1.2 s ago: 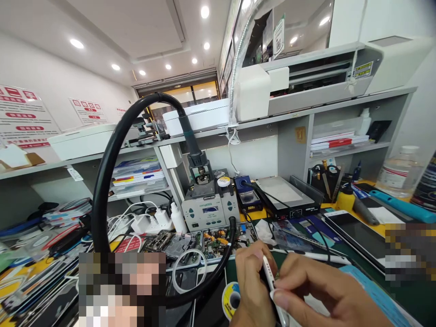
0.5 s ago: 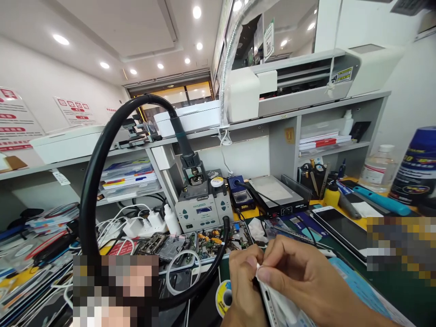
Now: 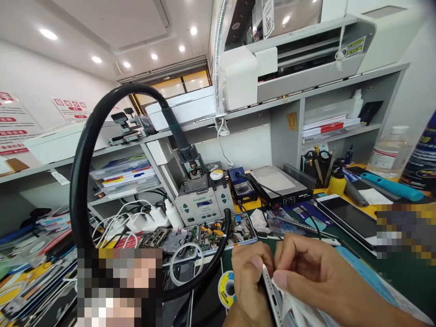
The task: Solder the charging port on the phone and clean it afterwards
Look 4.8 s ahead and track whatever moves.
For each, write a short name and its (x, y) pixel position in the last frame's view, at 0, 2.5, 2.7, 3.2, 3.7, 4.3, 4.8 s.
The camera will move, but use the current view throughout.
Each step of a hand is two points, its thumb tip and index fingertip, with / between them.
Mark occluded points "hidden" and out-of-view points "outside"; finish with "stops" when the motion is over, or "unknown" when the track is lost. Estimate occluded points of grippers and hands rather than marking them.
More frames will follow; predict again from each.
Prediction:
white smartphone: (272, 298) (265, 282) (255, 273) (245, 264) (268, 260) (246, 246) (244, 235)
white cleaning cloth: (300, 311) (295, 309) (270, 247) (272, 262) stops
left hand: (257, 251)/(267, 286) (248, 240)/(256, 268) (241, 233)/(252, 259) (229, 212)/(240, 235) (252, 213)/(252, 239) (238, 211)/(231, 220) (233, 210)/(225, 217)
right hand: (273, 271)/(286, 280) (251, 270)/(274, 279) (257, 223)/(267, 233) (272, 234)/(277, 247) (271, 251)/(295, 271) (310, 307)/(323, 300) outside/(323, 291)

